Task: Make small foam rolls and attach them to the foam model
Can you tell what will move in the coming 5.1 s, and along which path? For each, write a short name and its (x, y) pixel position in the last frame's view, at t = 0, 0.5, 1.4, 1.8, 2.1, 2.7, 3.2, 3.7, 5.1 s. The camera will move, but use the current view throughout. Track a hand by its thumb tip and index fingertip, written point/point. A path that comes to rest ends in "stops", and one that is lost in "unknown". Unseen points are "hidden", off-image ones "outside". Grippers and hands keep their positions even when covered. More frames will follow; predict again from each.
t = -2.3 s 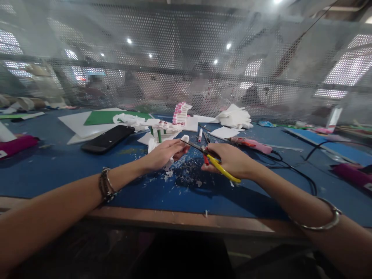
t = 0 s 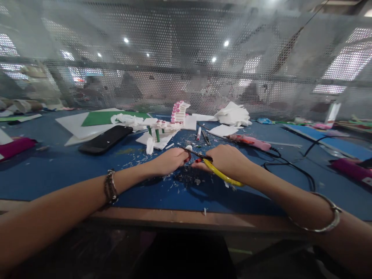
yellow-handled scissors: (206, 160) (205, 161) (212, 155) (214, 149) (214, 149) (210, 154) (214, 150) (210, 160) (209, 159)
white foam roll: (186, 153) (187, 154) (182, 154) (178, 153) (178, 153) (178, 153) (178, 153) (178, 153) (194, 156)
left hand: (186, 156)/(182, 164) (188, 157)/(184, 166) (183, 154)/(178, 166) (165, 145)/(166, 142) (178, 148)/(176, 139) (183, 148)/(184, 147) (183, 146)/(180, 149) (185, 145)/(182, 148) (189, 148)/(189, 149)
right hand: (192, 164)/(211, 167) (188, 167)/(208, 164) (199, 157)/(216, 162) (205, 152)/(222, 157) (205, 152)/(222, 157) (200, 159)/(220, 161) (205, 155)/(223, 158) (211, 157)/(217, 158) (193, 159)/(194, 156)

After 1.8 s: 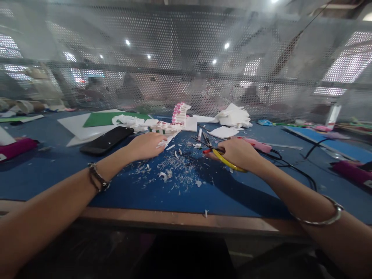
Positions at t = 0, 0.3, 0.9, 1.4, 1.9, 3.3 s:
yellow-handled scissors: (215, 151) (215, 150) (211, 155) (215, 152) (211, 161) (210, 161)
white foam roll: (177, 153) (177, 153) (177, 153) (177, 153) (177, 153) (195, 158)
left hand: (166, 146)/(166, 143) (179, 150)/(177, 140) (184, 149)/(185, 148) (183, 148)/(181, 150) (186, 147)/(183, 149) (190, 150)/(190, 150)
right hand: (206, 154)/(223, 159) (206, 154)/(223, 159) (201, 161)/(221, 163) (205, 157)/(223, 160) (212, 159)/(218, 160) (194, 161)/(195, 157)

